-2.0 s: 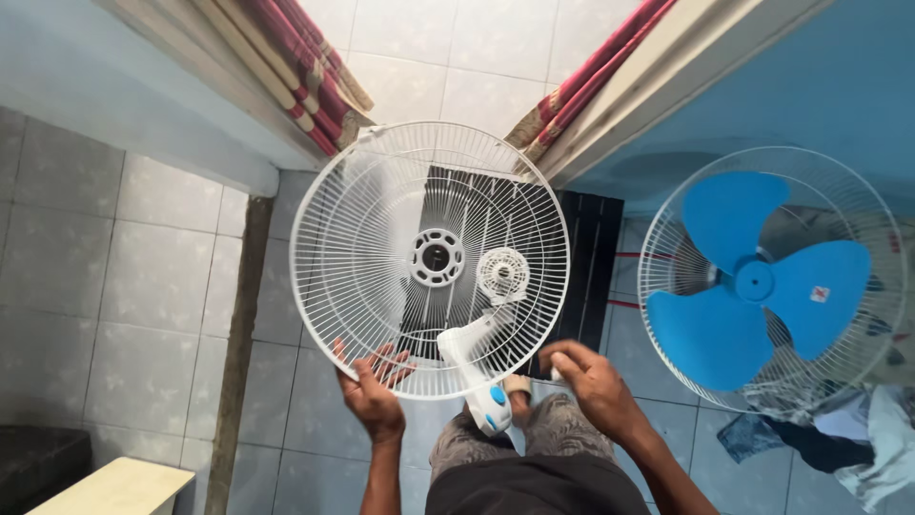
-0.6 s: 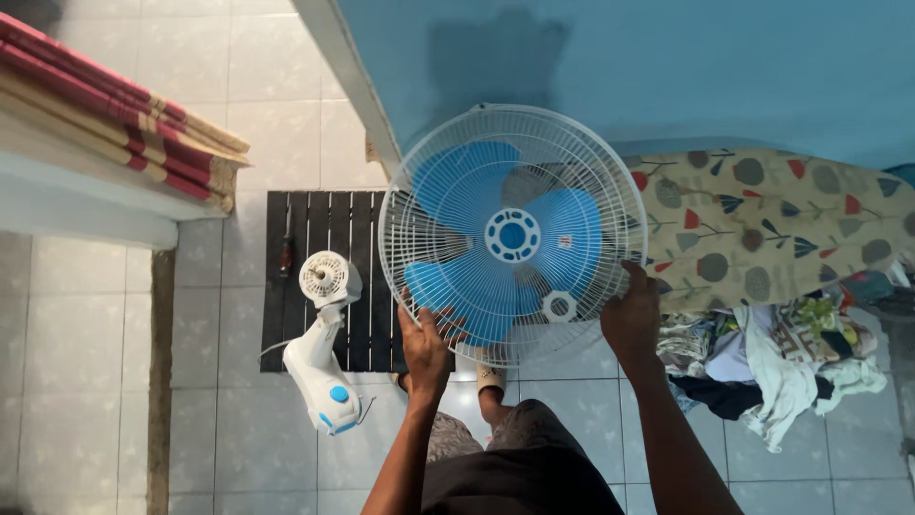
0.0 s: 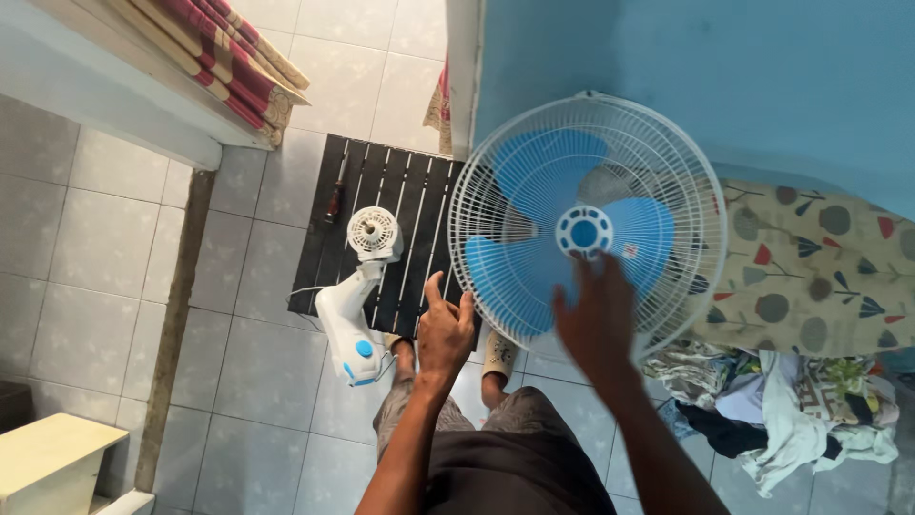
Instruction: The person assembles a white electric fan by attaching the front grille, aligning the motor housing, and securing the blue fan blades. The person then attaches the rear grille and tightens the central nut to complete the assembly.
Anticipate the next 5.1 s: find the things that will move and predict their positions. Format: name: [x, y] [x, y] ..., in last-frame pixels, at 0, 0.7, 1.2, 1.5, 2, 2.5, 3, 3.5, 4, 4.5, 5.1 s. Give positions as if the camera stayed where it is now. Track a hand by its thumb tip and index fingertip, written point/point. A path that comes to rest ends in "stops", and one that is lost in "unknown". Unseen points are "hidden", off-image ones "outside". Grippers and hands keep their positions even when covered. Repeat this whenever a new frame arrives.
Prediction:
white wire rear fan grille: [583, 232] [583, 232] [583, 232] [583, 232] [583, 232] [583, 232] [572, 248] [562, 248] [406, 262] [373, 310] [365, 342]
white plastic grille rim ring: [588, 226] [588, 226] [588, 226] [588, 226] [588, 226] [588, 226] [580, 243] [561, 243] [400, 260] [371, 309] [367, 341]
white plastic lock nut: [601, 320] [601, 320] [601, 320] [601, 320] [601, 320] [601, 320] [607, 328] [630, 320] [618, 288] [587, 271] [620, 287]
white fan motor housing with base: [360, 286] [360, 286] [336, 279] [334, 280] [353, 286] stops
left hand: [469, 296]/[436, 274] [317, 279]/[318, 270] [338, 275]/[323, 247] [347, 268]/[325, 235] [348, 220]/[352, 211] [451, 251]/[441, 222] [452, 256]/[445, 228] [440, 280]/[433, 248] [302, 367]/[285, 338] [248, 412]/[239, 384] [209, 409]/[208, 380]
right hand: [557, 288]/[577, 253] [345, 270]/[357, 253] [343, 246]/[353, 219] [339, 242]/[344, 227] [348, 265]/[357, 251] [474, 281]/[476, 274] [601, 329]/[629, 299] [635, 334]/[657, 305] [610, 298]/[631, 270] [552, 287]/[557, 268] [270, 213]/[297, 212]

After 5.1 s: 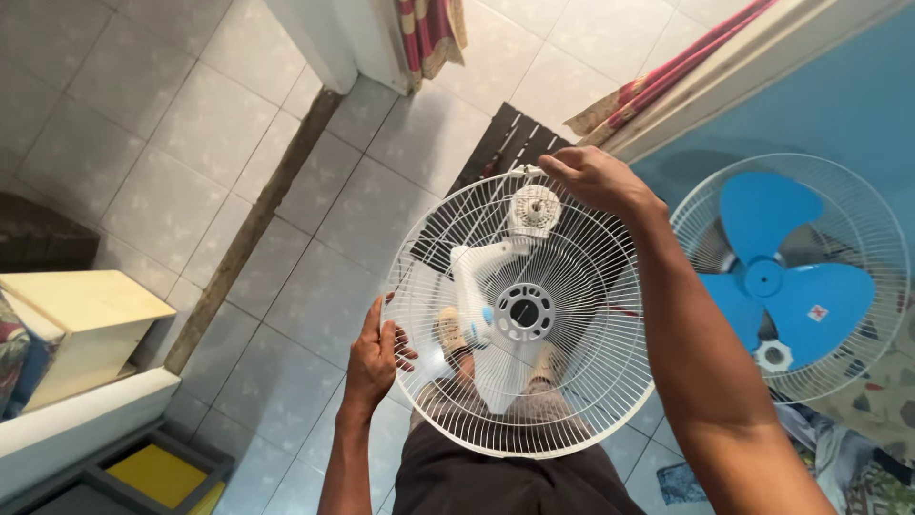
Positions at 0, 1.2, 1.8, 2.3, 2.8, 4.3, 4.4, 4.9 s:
white wire rear fan grille: [523, 312] [514, 270] [510, 267] [505, 266] [504, 268] [490, 191] [489, 182] [561, 244]
white plastic grille rim ring: [523, 312] [514, 277] [512, 279] [508, 280] [507, 283] [513, 307] [526, 297] [567, 298]
left hand: [392, 322]/[389, 293] [407, 177]/[424, 181] [410, 160]/[429, 163] [417, 146]/[436, 154] [423, 162]/[433, 144] [366, 115]/[381, 112] [367, 117]/[380, 113] [448, 168]/[462, 162]
right hand: [540, 161]/[545, 169] [530, 123]/[525, 138] [525, 119]/[525, 143] [510, 115]/[512, 141] [493, 118]/[491, 135] [628, 220]/[602, 221] [641, 226]/[616, 223] [729, 300]/[716, 272]

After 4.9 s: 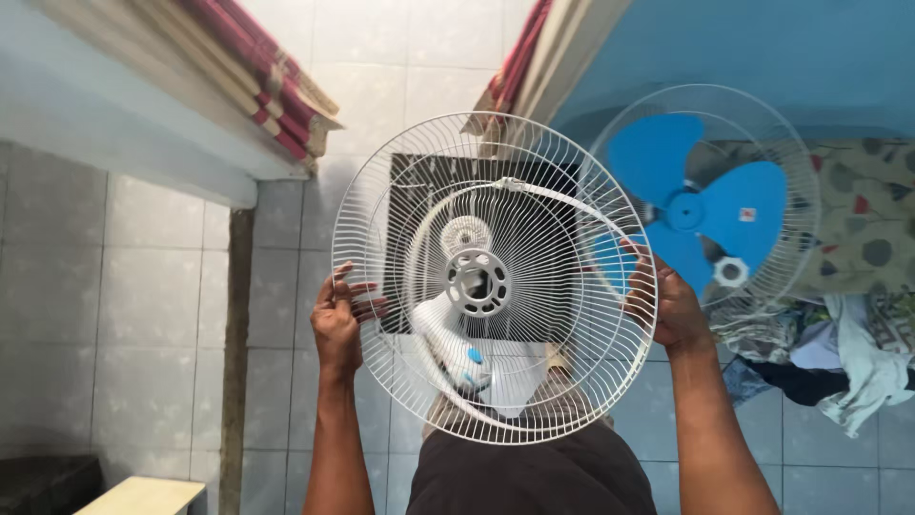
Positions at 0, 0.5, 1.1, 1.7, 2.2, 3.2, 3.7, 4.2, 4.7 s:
white wire rear fan grille: [485, 280] [571, 269] [608, 241] [682, 225] [691, 205] [727, 190] [727, 190] [712, 191] [743, 199]
white plastic grille rim ring: [528, 305] [673, 234] [707, 237] [697, 227] [731, 224] [729, 223] [747, 196] [741, 192] [738, 196]
left hand: [341, 279]/[354, 263] [444, 304]/[444, 282] [503, 311]/[495, 290] [581, 254]/[572, 238] [613, 258]/[591, 244] [804, 303]/[800, 292] [794, 325]/[747, 286] [721, 322]/[713, 322] [714, 349]/[713, 342]
right hand: [645, 266]/[624, 244] [835, 238]/[802, 222] [863, 244]/[832, 229] [848, 201]/[851, 181] [828, 194]/[831, 171] [856, 216]/[859, 187] [869, 205]/[871, 202] [853, 191]/[853, 180] [848, 186]/[831, 179]

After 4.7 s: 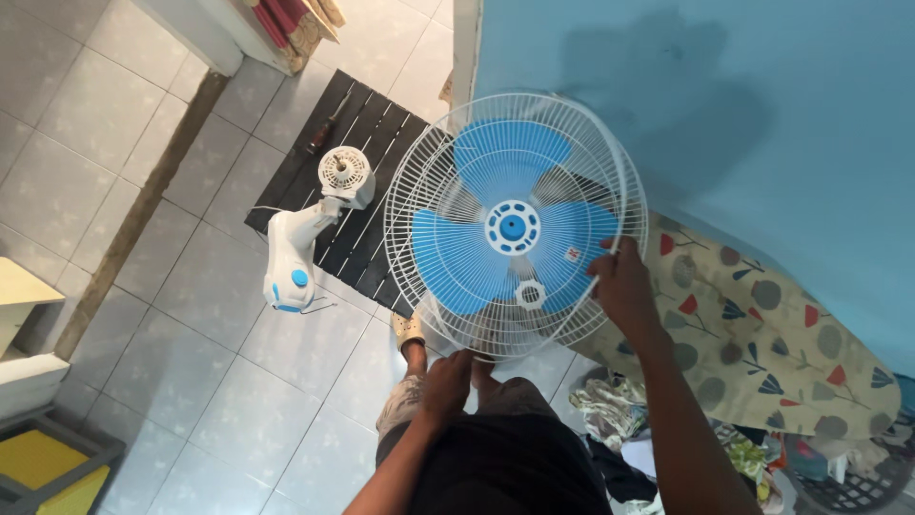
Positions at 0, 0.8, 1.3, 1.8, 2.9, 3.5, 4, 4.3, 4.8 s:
white plastic grille rim ring: [518, 226] [365, 245] [306, 318] [255, 300] [238, 276] [248, 238] stops
white fan motor housing with base: [315, 222] [315, 222] [315, 222] [315, 222] [310, 222] [328, 244] stops
left hand: [469, 367]/[472, 361] [218, 277]/[173, 255] [236, 227]/[238, 207] [180, 242]/[187, 218] [289, 196]/[293, 196] [334, 216]/[329, 219] [325, 212]/[327, 216] stops
right hand: [606, 255]/[604, 246] [479, 268]/[474, 262] [418, 302]/[412, 293] [380, 275]/[389, 238] [279, 268]/[274, 260] [282, 237]/[281, 233] [287, 232]/[285, 229] stops

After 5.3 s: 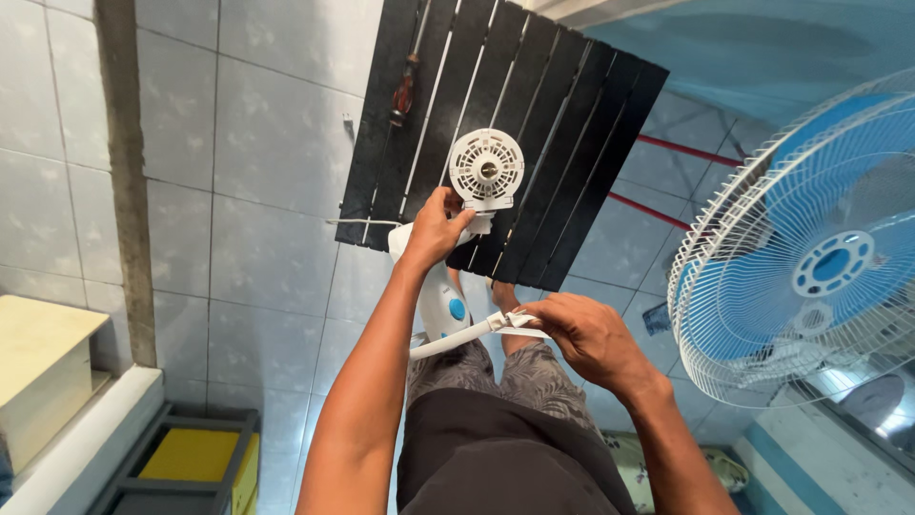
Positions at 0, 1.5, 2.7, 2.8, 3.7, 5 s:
white wire rear fan grille: [832, 263] [826, 265] [312, 361] [344, 358] [476, 330] [419, 330]
white plastic grille rim ring: [479, 332] [692, 488] [552, 385] [551, 396] [492, 406] [462, 213]
white fan motor housing with base: [460, 229] [467, 252] stops
left hand: [472, 213]/[458, 200] [690, 315]/[689, 295] outside/[198, 506] [230, 514]/[216, 494] [291, 427]/[285, 403] outside/[132, 474]
right hand: [534, 322]/[521, 312] [748, 479]/[728, 456] [601, 341]/[577, 320] [619, 355]/[592, 331] [643, 360]/[586, 296] [632, 143]/[592, 152]

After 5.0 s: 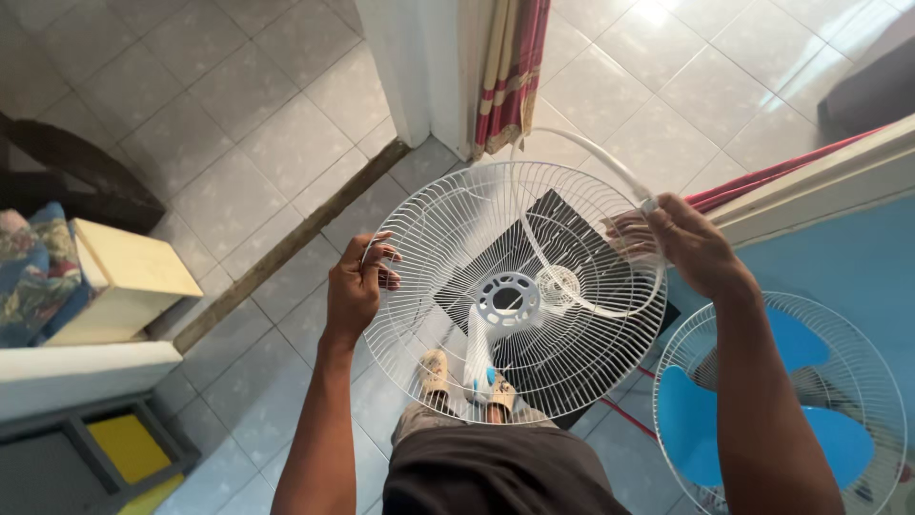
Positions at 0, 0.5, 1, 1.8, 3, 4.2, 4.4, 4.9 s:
white wire rear fan grille: [510, 298] [541, 321] [550, 297] [538, 326] [525, 353] [525, 343] [524, 360] [523, 366]
white plastic grille rim ring: [588, 223] [583, 240] [571, 242] [541, 320] [525, 341] [526, 315] [522, 346] [517, 338]
left hand: [380, 247]/[391, 236] [470, 231]/[472, 228] [489, 229]/[485, 223] [471, 225]/[471, 215] [453, 226]/[454, 223] [459, 225]/[464, 219] [457, 234]/[459, 230] [454, 242]/[454, 242]
right hand: [654, 212]/[640, 220] [603, 201]/[599, 191] [597, 200]/[586, 192] [632, 230]/[623, 219] [587, 216]/[584, 224] [593, 221]/[588, 222] [587, 231]/[582, 228] [590, 235]/[587, 235]

